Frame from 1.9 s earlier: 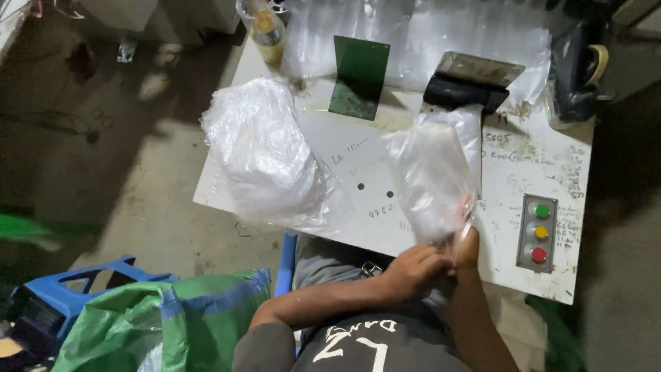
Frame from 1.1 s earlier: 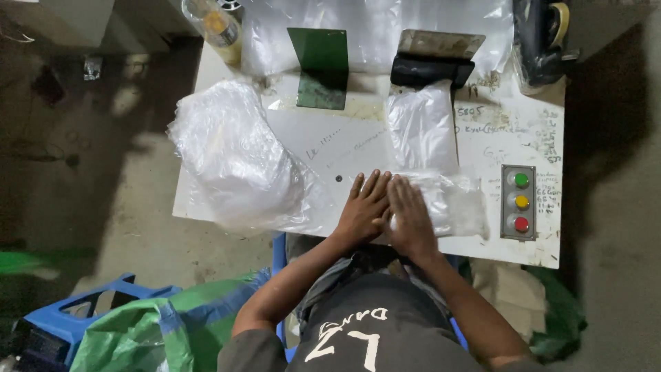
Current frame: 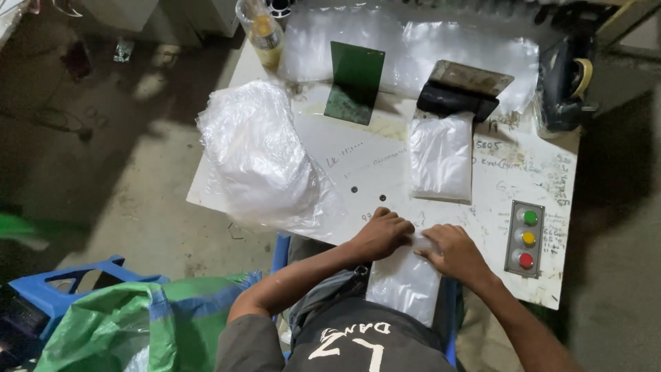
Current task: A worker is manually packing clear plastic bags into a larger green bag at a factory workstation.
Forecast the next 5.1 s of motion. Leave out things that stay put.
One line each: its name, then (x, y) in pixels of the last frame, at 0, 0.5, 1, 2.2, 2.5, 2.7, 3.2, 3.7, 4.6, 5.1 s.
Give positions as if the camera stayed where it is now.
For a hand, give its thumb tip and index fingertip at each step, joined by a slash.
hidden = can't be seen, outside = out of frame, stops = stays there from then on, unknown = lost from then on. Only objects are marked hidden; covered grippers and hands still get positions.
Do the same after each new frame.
wrapped packet of clear bags: (405, 277) (392, 254) (377, 204) (444, 207) (443, 152) (434, 205) outside hidden hidden hidden
wrapped packet of clear bags: (441, 156) (441, 156) (441, 156) (441, 156) (439, 178) (431, 224) outside hidden hidden hidden
stack of clear plastic bags: (336, 43) (336, 43) (336, 43) (336, 43) (336, 43) (336, 43) (336, 43) (336, 43) (336, 43) (303, 36)
stack of clear plastic bags: (470, 54) (470, 54) (470, 54) (470, 54) (470, 54) (470, 54) (470, 54) (470, 54) (470, 54) (513, 64)
left hand: (411, 242)/(408, 234) (400, 237)/(394, 230) (388, 224)/(385, 213) (443, 181)/(445, 178) (422, 152)/(411, 161) (434, 208)/(428, 203) (446, 241)/(444, 234) (354, 169)/(349, 159) (289, 23)/(302, 60) (304, 53)/(306, 48)
right hand: (415, 252)/(423, 234) (485, 204)/(481, 203) (591, 94)/(591, 112) (439, 205)/(457, 180) (440, 173)/(465, 161) (435, 220)/(449, 209) outside (563, 297)/(560, 297) unknown

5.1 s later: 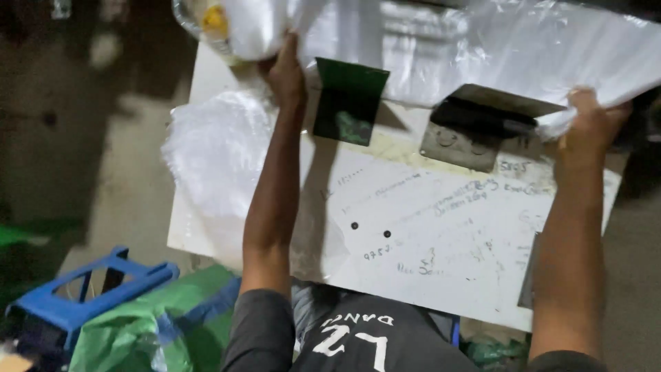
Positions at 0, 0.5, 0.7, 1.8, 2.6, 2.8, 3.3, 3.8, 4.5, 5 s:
stack of clear plastic bags: (271, 23) (406, 176) (416, 271) (418, 224) (421, 249) (411, 253) (489, 280) (476, 258) (446, 256) (423, 236)
stack of clear plastic bags: (568, 57) (553, 230) stops
thin clear wrapper bag: hidden hidden hidden hidden (250, 244) (248, 266) (413, 252) (401, 242) (444, 255) (396, 237)
left hand: (276, 43)/(277, 31) (377, 233)/(372, 223) (396, 227)/(393, 214) (381, 221)/(351, 189) (255, 232)/(249, 238) (279, 241)/(279, 242) (358, 206)/(400, 212) (379, 227)/(377, 224) (401, 231)/(417, 222) (450, 296)/(451, 291)
right hand: (567, 89)/(582, 84) (469, 298)/(477, 236) (475, 246)/(445, 230) (431, 256)/(427, 221) (433, 258)/(435, 250) (427, 257)/(434, 248) (503, 301)/(508, 277) (467, 268)/(478, 252) (447, 264)/(443, 246) (456, 235)/(447, 221)

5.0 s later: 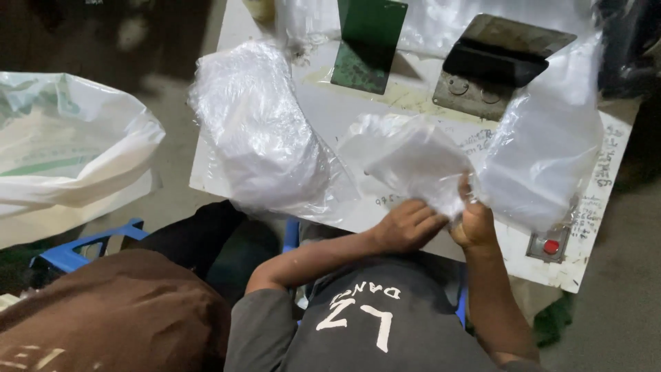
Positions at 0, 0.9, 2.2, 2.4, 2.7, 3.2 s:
stack of clear plastic bags: (423, 165) (399, 154) stops
stack of clear plastic bags: (545, 145) (545, 145) (454, 252) (425, 239) (408, 276) (395, 235)
thin clear wrapper bag: (398, 155) (422, 158) (416, 160) stops
left hand: (446, 223)/(448, 220) (396, 152)/(398, 133) (436, 251)/(427, 240) (410, 244)/(415, 252) (394, 238)/(391, 238) (349, 200)/(394, 212)
right hand: (455, 175)/(448, 165) (387, 155)/(387, 124) (467, 254)/(456, 246) (472, 260)/(485, 204) (416, 279)/(387, 253) (422, 240)/(418, 226)

